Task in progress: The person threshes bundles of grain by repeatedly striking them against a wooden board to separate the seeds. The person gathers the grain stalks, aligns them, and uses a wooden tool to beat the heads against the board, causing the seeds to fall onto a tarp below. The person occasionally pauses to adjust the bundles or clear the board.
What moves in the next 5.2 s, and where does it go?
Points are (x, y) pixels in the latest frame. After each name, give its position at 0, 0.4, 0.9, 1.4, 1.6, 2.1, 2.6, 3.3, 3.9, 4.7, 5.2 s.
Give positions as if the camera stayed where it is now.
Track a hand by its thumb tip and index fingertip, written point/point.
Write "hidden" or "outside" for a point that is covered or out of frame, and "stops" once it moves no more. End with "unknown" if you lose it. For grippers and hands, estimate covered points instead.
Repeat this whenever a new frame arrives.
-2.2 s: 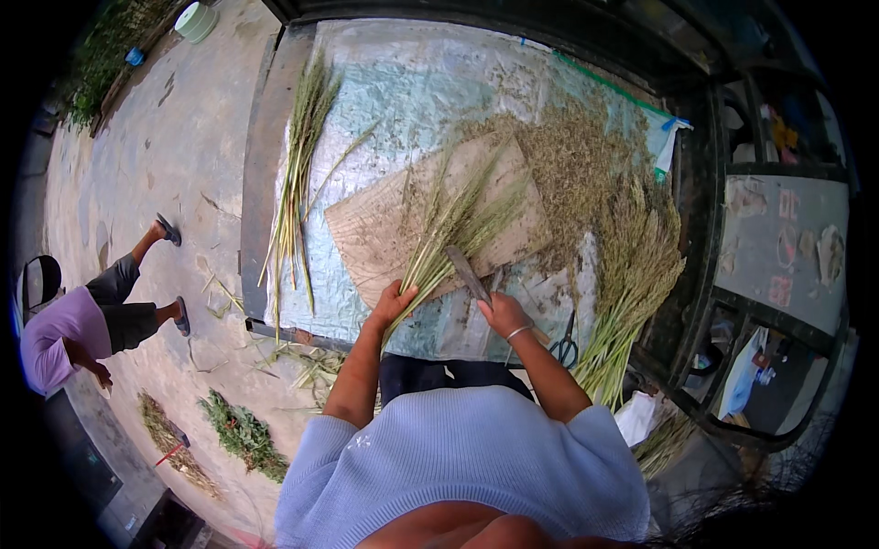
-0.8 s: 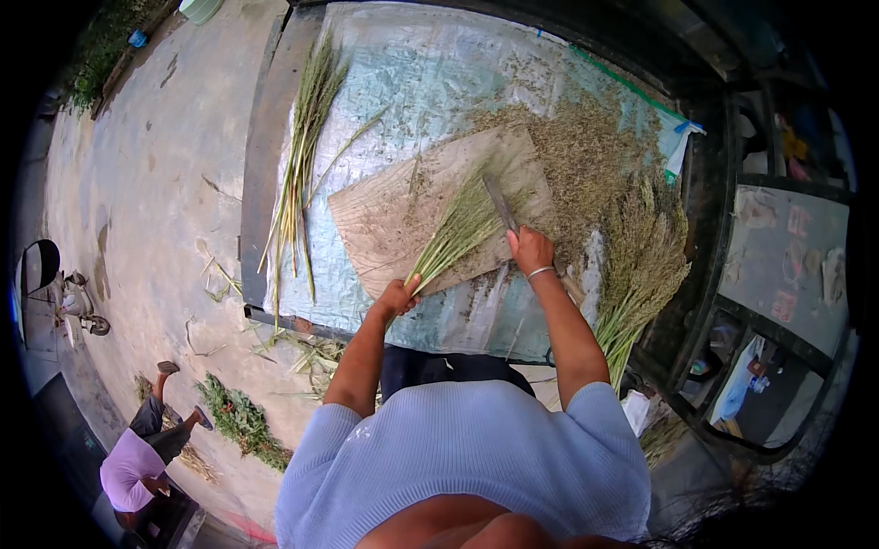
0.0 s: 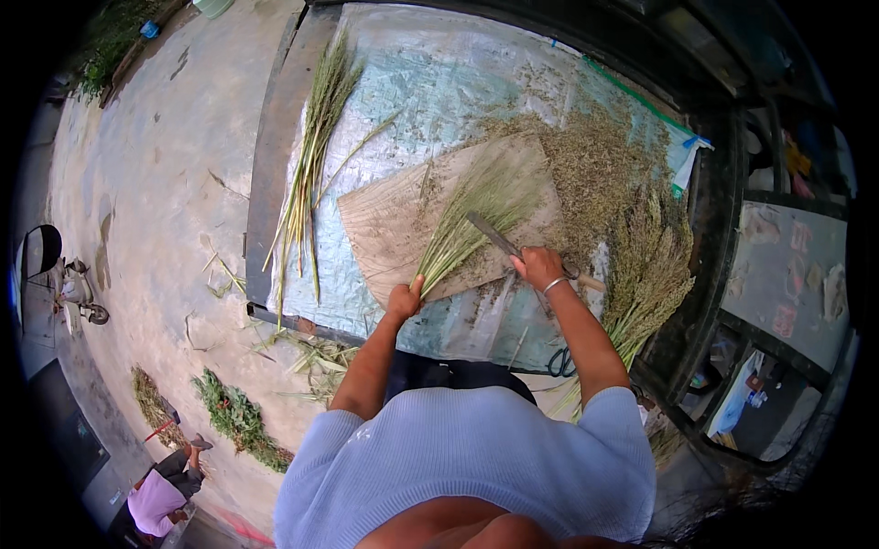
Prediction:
cleaver with wooden handle: (500, 242) (481, 276) (499, 259) (479, 277) (477, 276) (465, 284) (510, 193) (493, 212) (456, 252) (489, 258) (466, 264)
bundle of wispy green stalks: (456, 235) (457, 236) (453, 234) (459, 235) (454, 243) (451, 237) (449, 241) (447, 244) (440, 245) stops
left hand: (422, 274)/(419, 301) (421, 275)/(412, 298) (420, 274)/(410, 294) (430, 280)/(422, 296) (429, 298)/(417, 285) (425, 286)/(420, 309) (417, 285)/(416, 312) (412, 287)/(414, 313) (407, 288)/(402, 299) (411, 291)/(399, 296) (416, 291)/(407, 293)
right hand: (511, 259)/(525, 260) (490, 278)/(504, 277) (512, 278)/(525, 282) (486, 301)/(498, 302) (482, 300)/(496, 303) (481, 306)/(493, 303) (510, 217)/(522, 223) (507, 232)/(520, 233) (473, 271)/(486, 269) (499, 283)/(512, 281) (480, 283)/(494, 282)

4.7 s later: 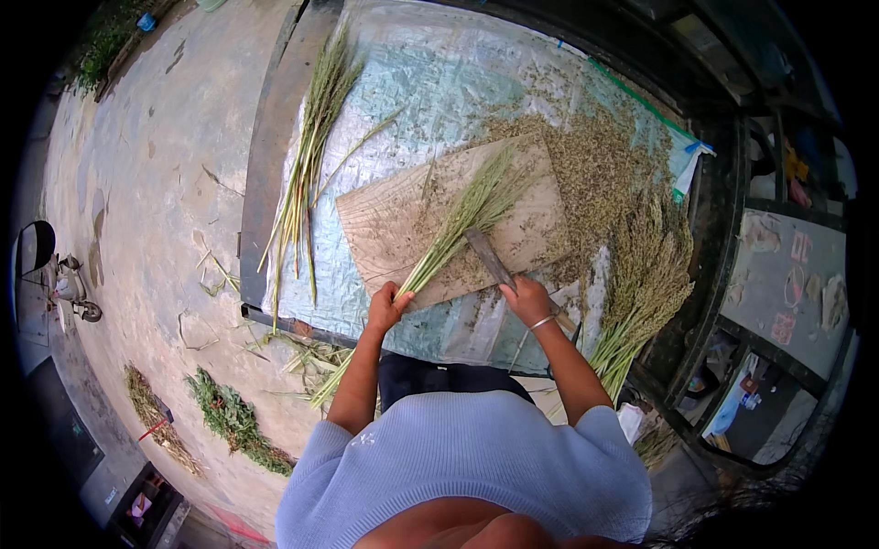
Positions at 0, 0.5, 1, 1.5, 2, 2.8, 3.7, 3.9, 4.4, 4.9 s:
cleaver with wooden handle: (492, 262) (469, 267) (481, 223) (469, 261) (498, 232) (559, 180) (561, 177) (469, 260) (575, 197) (516, 286)
bundle of wispy green stalks: (444, 247) (441, 251) (443, 245) (441, 248) (445, 240) (448, 241) (446, 242) (448, 243) (438, 238) (350, 170)
left hand: (411, 294)/(399, 298) (416, 294)/(407, 295) (413, 283)/(405, 293) (406, 275)/(403, 299) (403, 272)/(405, 297) (402, 274)/(401, 298) (400, 275)/(399, 296) (402, 275)/(402, 297) (404, 292)/(405, 301) (344, 223)/(335, 237)
right hand: (502, 288)/(515, 286) (483, 288)/(497, 287) (496, 247)/(510, 248) (490, 262)/(505, 262) (510, 251)/(522, 254) (553, 209)/(563, 217) (553, 203)/(562, 214) (481, 268)/(494, 266) (575, 220)/(581, 226) (521, 307)/(525, 311)

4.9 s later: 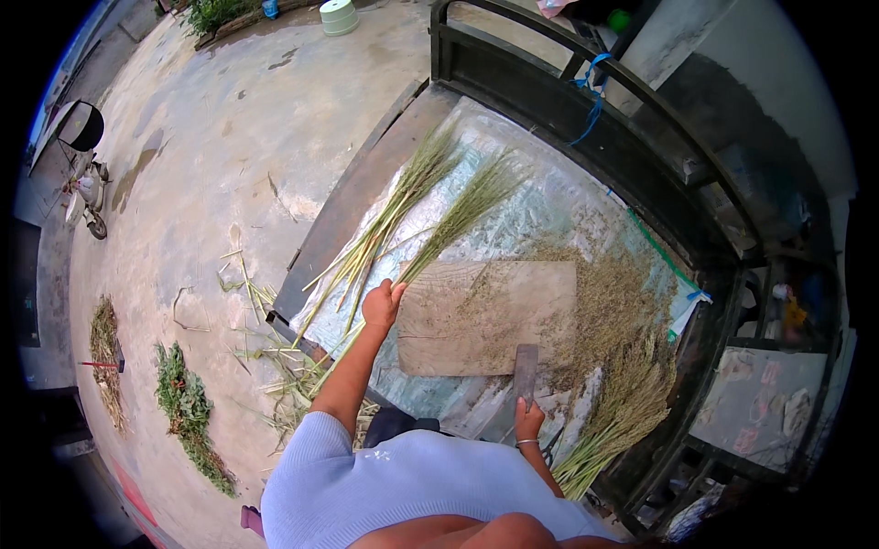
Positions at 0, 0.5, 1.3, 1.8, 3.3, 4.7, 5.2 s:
cleaver with wooden handle: (525, 377) (500, 355) (505, 345) stops
bundle of wispy green stalks: (433, 244) (411, 213) (411, 235) stops
bundle of seed-laden sorghum stalks: hidden hidden (605, 418) (605, 418) (585, 422) (584, 416) (607, 415)
left hand: (404, 284)/(390, 292) (389, 247)/(387, 241) (369, 404)/(363, 401) (408, 417)/(403, 414) (369, 405)/(363, 401) (401, 421)/(394, 417) (425, 425)/(417, 422)
right hand: (521, 399)/(522, 404) (498, 379)/(502, 385) (545, 421)/(551, 422) (565, 441)/(571, 447) (553, 450)/(555, 451) (555, 445)/(563, 447) (570, 454)/(578, 456)

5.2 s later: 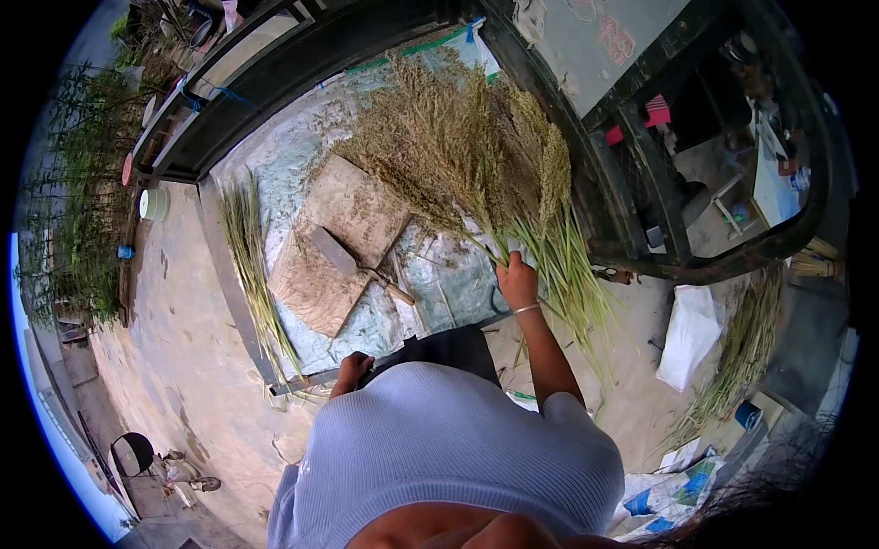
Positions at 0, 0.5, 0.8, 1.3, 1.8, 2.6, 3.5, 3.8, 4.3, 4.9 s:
bundle of seed-laden sorghum stalks: (474, 203) (380, 217) (368, 235) (350, 222) (391, 203) (363, 223) (384, 216) (373, 211) (338, 219) (320, 217)
left hand: (373, 358)/(369, 361) (417, 256)/(436, 254) (395, 259)/(410, 255) (378, 245)/(380, 261) (411, 243)/(419, 250) (388, 250)/(390, 257) (411, 248)/(414, 256) (401, 252)/(408, 254) (375, 265)/(386, 264) (354, 258)/(359, 259)
right hand: (498, 265)/(510, 258) (415, 272)/(424, 256) (408, 294)/(416, 269) (501, 252)/(517, 253) (429, 269)/(428, 251) (550, 259)/(567, 261) (500, 265)/(502, 262) (431, 288)/(433, 285) (390, 294)/(388, 281) (379, 304)/(383, 295)

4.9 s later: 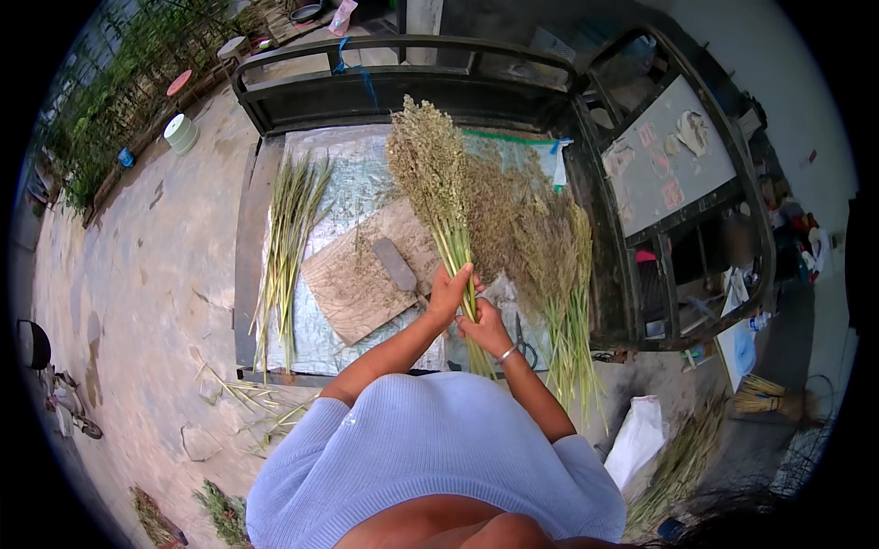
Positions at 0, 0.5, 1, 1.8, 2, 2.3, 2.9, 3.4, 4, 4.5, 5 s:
cleaver with wooden handle: (398, 270) (398, 270) (406, 295) (457, 276) (395, 295) (404, 272) (383, 309) (424, 247) (422, 263) (408, 282) (420, 249)
bundle of seed-laden sorghum stalks: (448, 222) (456, 153) (368, 290) (385, 291) (389, 285) (384, 288) (385, 286) (384, 282) (386, 290) (391, 287) (393, 283)
left hand: (470, 266)/(469, 269) (457, 203)/(451, 213) (364, 328)/(363, 335) (369, 326)/(364, 332) (366, 320)/(363, 336) (365, 324)/(363, 339) (370, 320)/(366, 337) (371, 320)/(368, 337) (373, 327)/(370, 341) (377, 324)/(372, 336) (373, 325)/(359, 331)
right hand: (461, 315)/(463, 310) (419, 243)/(428, 225) (410, 313)/(428, 306) (453, 292)/(456, 299) (404, 297)/(414, 293) (412, 278)/(419, 273) (401, 305)/(409, 301) (432, 255)/(440, 251) (431, 267)/(439, 263) (412, 285)/(421, 282) (427, 260)/(436, 258)

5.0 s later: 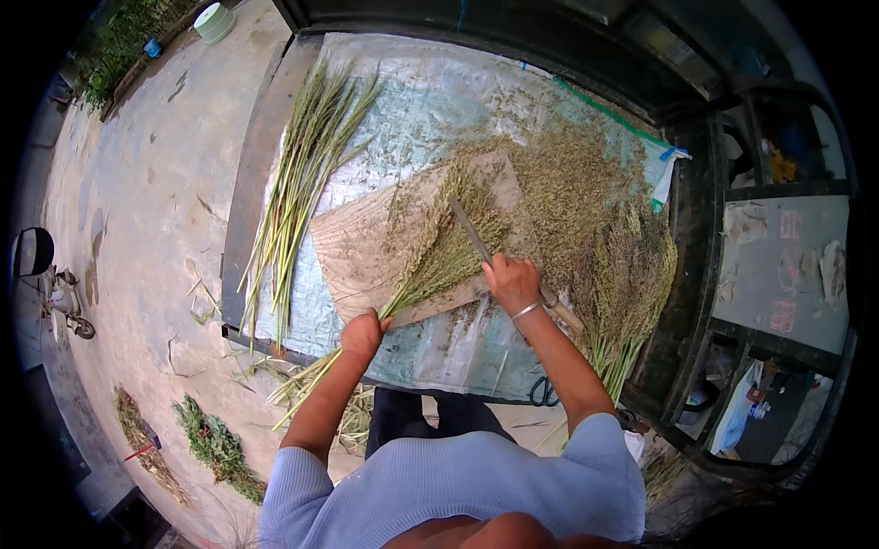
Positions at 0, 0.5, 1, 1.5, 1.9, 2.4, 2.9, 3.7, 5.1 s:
cleaver with wooden handle: (478, 242) (542, 209) (537, 208) (495, 231) (431, 306) (441, 279) (424, 294) (434, 263) (515, 212)
bundle of seed-laden sorghum stalks: (429, 269) (424, 269) (423, 272) (421, 274) (420, 271) (424, 269) (426, 256) (424, 258) (430, 250)
left hand: (391, 320)/(372, 321) (379, 324)/(360, 322) (377, 325)/(360, 324) (374, 330)/(356, 329) (374, 326)/(357, 324) (379, 325)/(360, 326) (372, 304)/(368, 302) stops
right hand: (485, 266)/(498, 268) (541, 232)/(554, 237) (532, 233)/(543, 237) (502, 253)/(514, 254) (443, 317)/(454, 315) (456, 306)/(469, 305) (435, 313)/(445, 311) (450, 287)/(461, 286) (510, 238)/(524, 239)

